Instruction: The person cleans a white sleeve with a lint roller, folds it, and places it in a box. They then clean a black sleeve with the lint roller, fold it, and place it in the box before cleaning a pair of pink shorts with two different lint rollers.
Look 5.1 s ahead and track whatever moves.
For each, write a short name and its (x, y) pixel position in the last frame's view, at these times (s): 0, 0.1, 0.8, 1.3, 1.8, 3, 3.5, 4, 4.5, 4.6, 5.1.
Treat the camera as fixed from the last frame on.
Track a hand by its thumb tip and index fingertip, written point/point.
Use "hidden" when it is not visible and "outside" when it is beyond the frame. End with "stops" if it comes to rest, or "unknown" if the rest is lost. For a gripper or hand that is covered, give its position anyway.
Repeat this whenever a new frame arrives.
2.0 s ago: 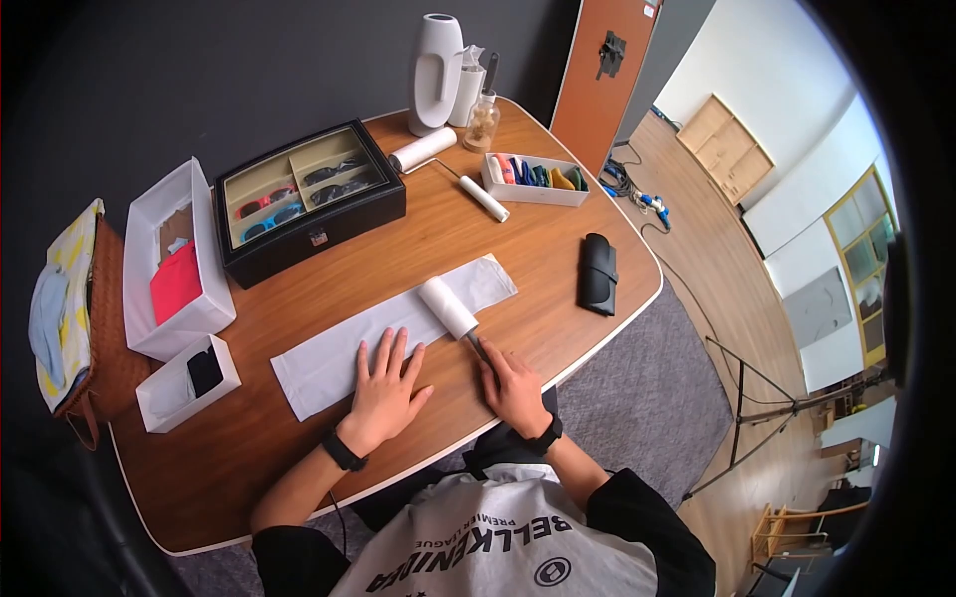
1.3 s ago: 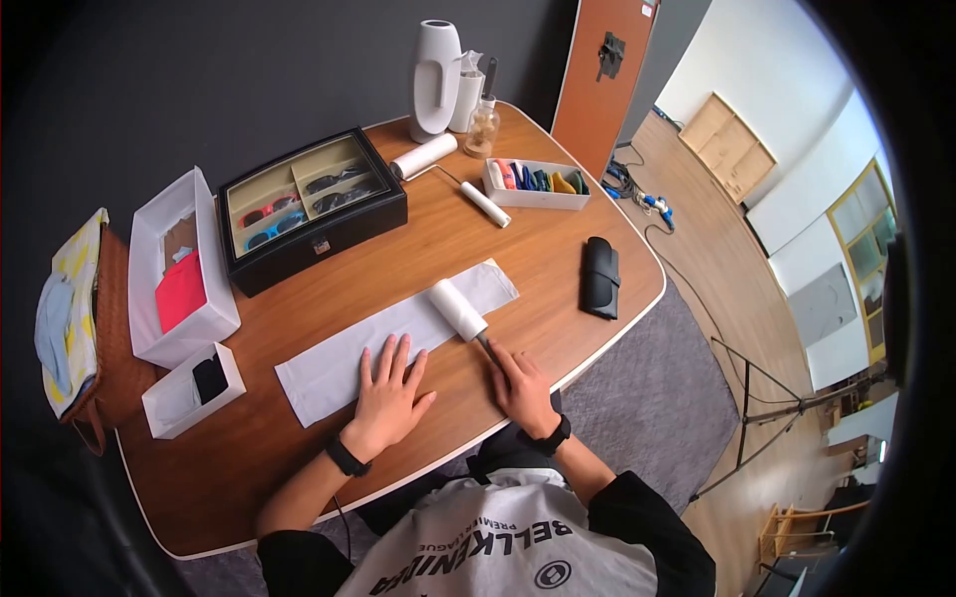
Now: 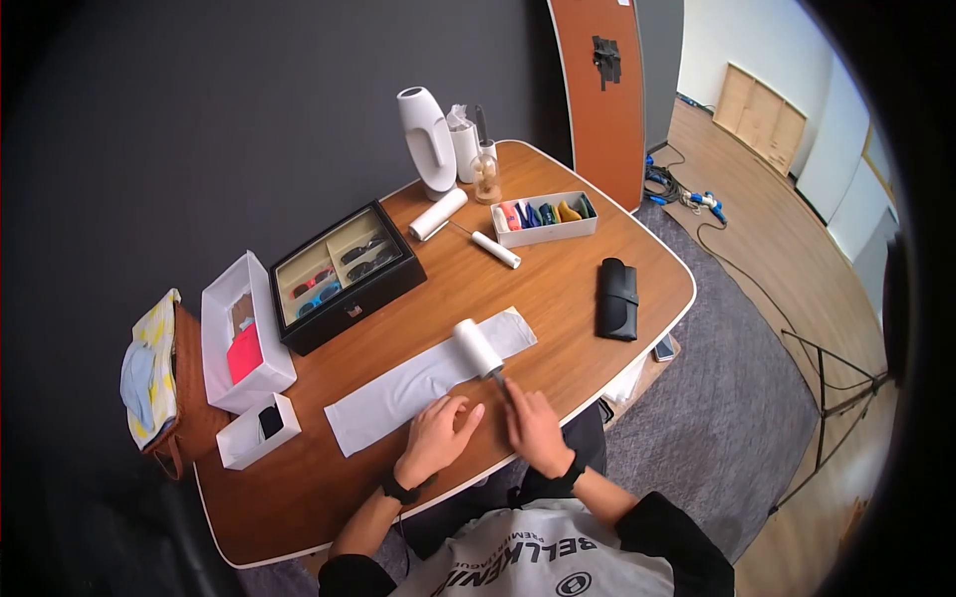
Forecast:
lint roller with gray handle: (482, 354) (450, 373) (461, 375) (444, 388) (386, 404) (467, 386) (340, 428) (382, 405) (308, 421) (306, 424) (333, 427)
left hand: (477, 413)/(465, 401) (483, 416)/(481, 417) (461, 413)/(460, 424) (444, 427)/(444, 435) (393, 445)/(384, 437) (473, 426)/(462, 433) (357, 460)/(351, 469) (383, 441)/(374, 449) (318, 454)/(313, 464) (318, 456)/(314, 468) (341, 462)/(337, 473)
right hand: (510, 411)/(511, 378) (484, 429)/(483, 398) (514, 387)/(509, 352) (528, 389)/(530, 358) (519, 389)/(521, 356) unknown

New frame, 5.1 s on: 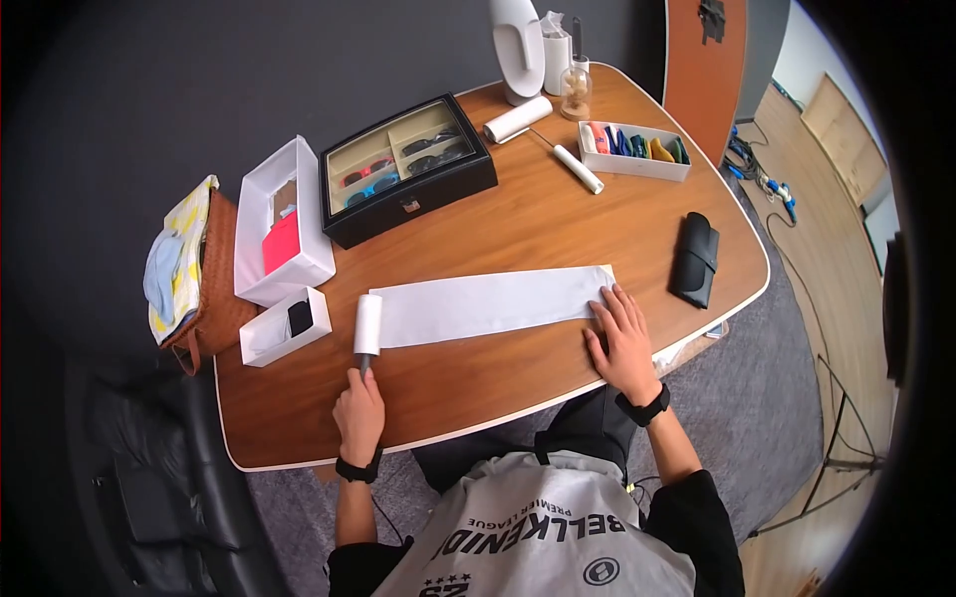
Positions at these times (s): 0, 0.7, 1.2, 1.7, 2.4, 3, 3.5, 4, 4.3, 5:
lint roller with gray handle: (367, 333) (474, 312) (340, 330) (437, 335) (397, 345) (366, 347) (429, 343) (350, 360) (408, 358) (404, 352)
left hand: (370, 372)/(363, 384) (465, 357)/(453, 366) (346, 365)/(340, 376) (433, 379)/(422, 388) (397, 390)/(387, 399) (375, 390)/(368, 401) (431, 388)/(421, 398) (364, 397)/(360, 409) (411, 400)/(403, 411) (408, 396)/(400, 407)

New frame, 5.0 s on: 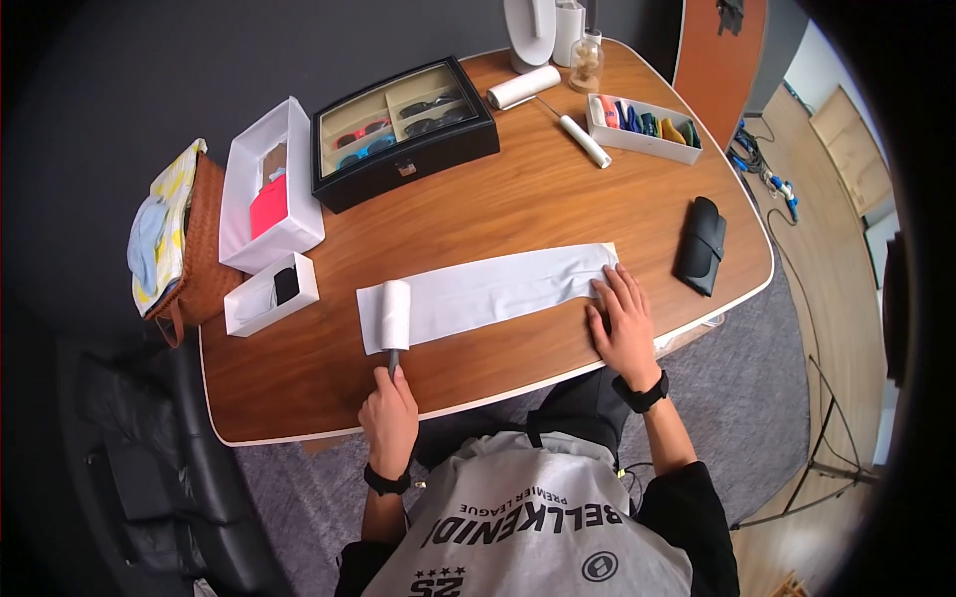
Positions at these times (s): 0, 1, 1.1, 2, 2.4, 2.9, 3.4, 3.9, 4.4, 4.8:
lint roller with gray handle: (394, 324) (366, 337) (361, 337) (387, 334) (340, 350) (477, 299) (490, 292) (542, 297) (570, 274) (501, 311)
left hand: (397, 370)/(389, 382) (373, 379)/(367, 391) (369, 379)/(364, 390) (399, 378)/(391, 389) (357, 390)/(355, 401) (489, 360)/(499, 365) (493, 362)/(506, 344) (427, 349)/(422, 329) (447, 343)/(437, 298) (452, 346)/(443, 292)
right hand: (595, 308)/(599, 281) (605, 298)/(610, 268) (605, 299)/(609, 269) (604, 298)/(607, 272) (608, 300)/(611, 274) (503, 392)/(501, 359) (505, 380)/(496, 361) (556, 368)/(554, 364) (586, 348)/(597, 339) (530, 387)/(537, 353)

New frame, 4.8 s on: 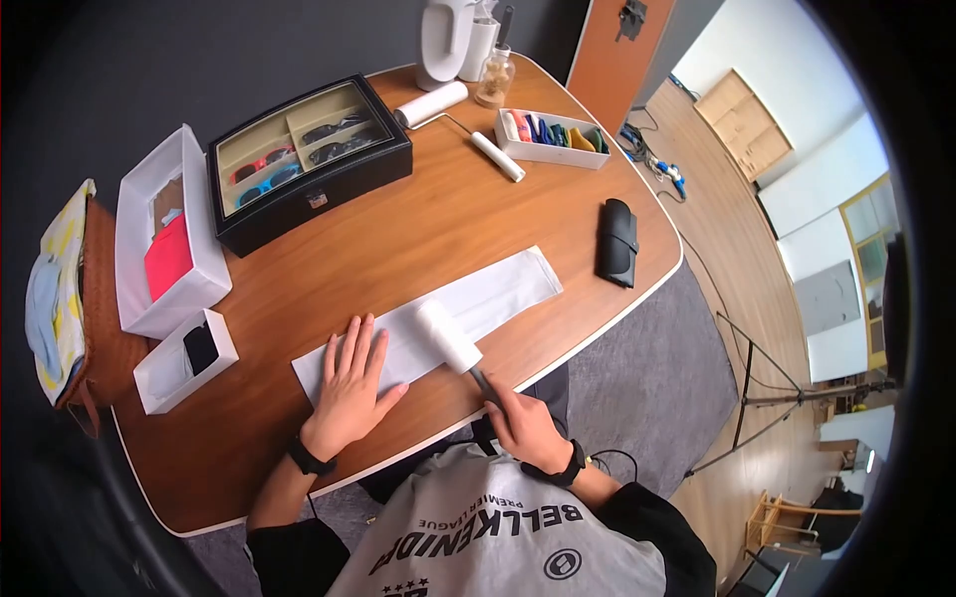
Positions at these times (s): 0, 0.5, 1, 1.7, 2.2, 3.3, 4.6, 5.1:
lint roller with gray handle: (454, 343) (508, 310) (509, 309) (595, 271) (589, 244) (593, 249) (559, 259) (459, 314)
white fabric sleeve: (418, 331) (418, 331) (418, 331) (418, 331) (418, 331) (443, 402) (392, 317) (392, 317)
right hand: (489, 409)/(489, 375) (539, 378)/(534, 340) (536, 384)/(534, 343) (594, 330)/(603, 297) (566, 312)/(574, 277) (575, 320)/(568, 313) (564, 316)/(572, 294) (492, 363)/(491, 337)

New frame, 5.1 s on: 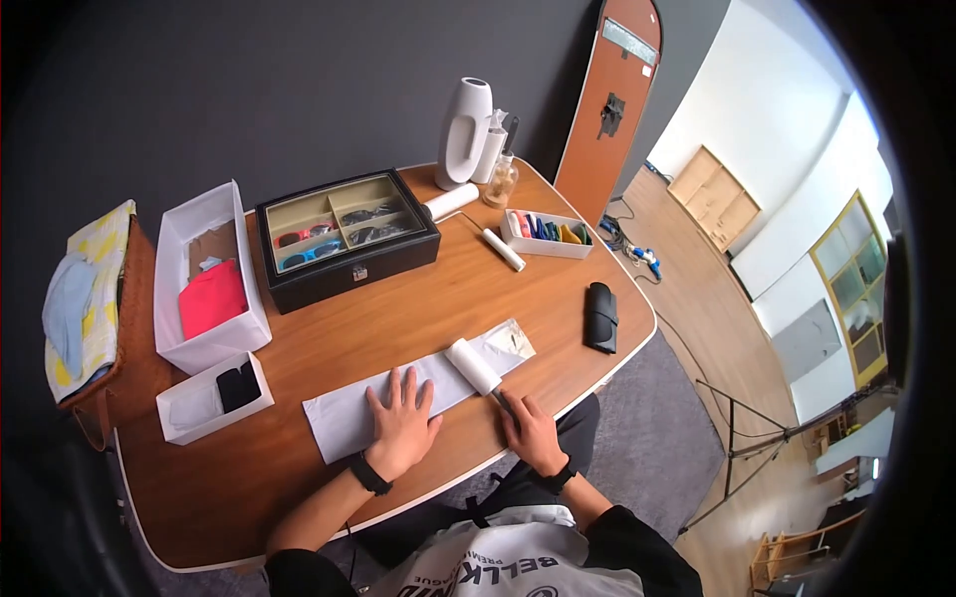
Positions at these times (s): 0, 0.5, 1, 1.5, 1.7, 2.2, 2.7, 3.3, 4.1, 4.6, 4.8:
lint roller with gray handle: (480, 373) (542, 330) (459, 370) (543, 319) (492, 347) (517, 331) (494, 344) (523, 330) (479, 353) (523, 334) (471, 368)
right hand: (505, 415)/(505, 392) (553, 371)/(556, 355) (492, 410)/(489, 388) (548, 366)/(553, 345) (508, 397)/(511, 373) (530, 381)/(532, 357) (512, 394)/(513, 370) (535, 380)/(535, 355) (504, 402)/(501, 377) (535, 386)/(537, 359) (497, 416)/(495, 390)

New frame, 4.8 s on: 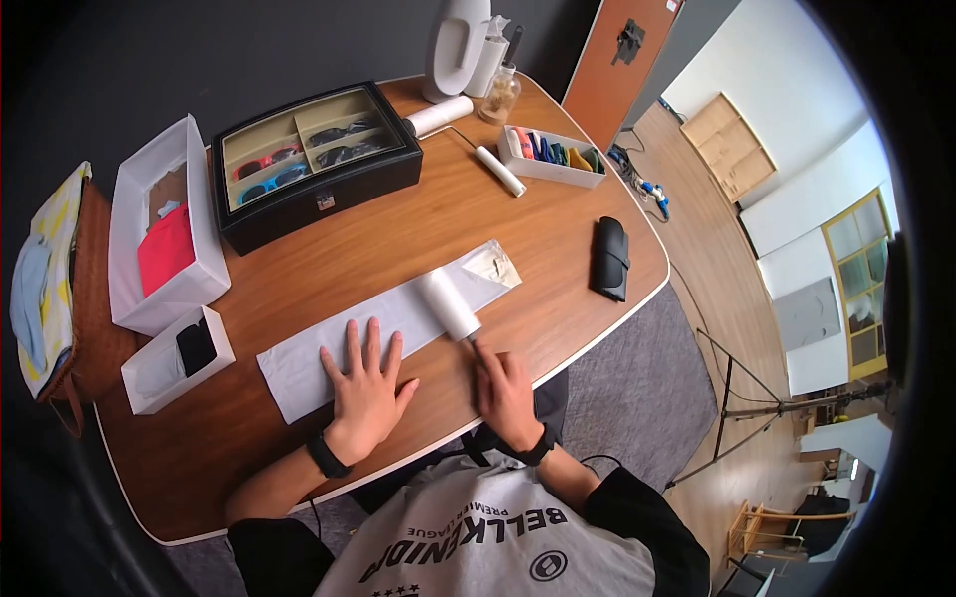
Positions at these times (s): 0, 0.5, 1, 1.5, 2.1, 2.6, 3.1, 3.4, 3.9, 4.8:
lint roller with gray handle: (456, 313) (542, 268) (436, 318) (525, 268) (510, 272) (456, 307) (524, 267) (495, 283) (402, 323) (426, 328)
right hand: (486, 370)/(483, 341) (546, 327)/(552, 296) (477, 373)/(470, 343) (537, 330)/(539, 298) (528, 332)/(526, 303) (488, 365)/(484, 335) (534, 329)/(536, 298) (511, 344)/(516, 313) (442, 399)/(443, 358) (496, 351)/(503, 317)

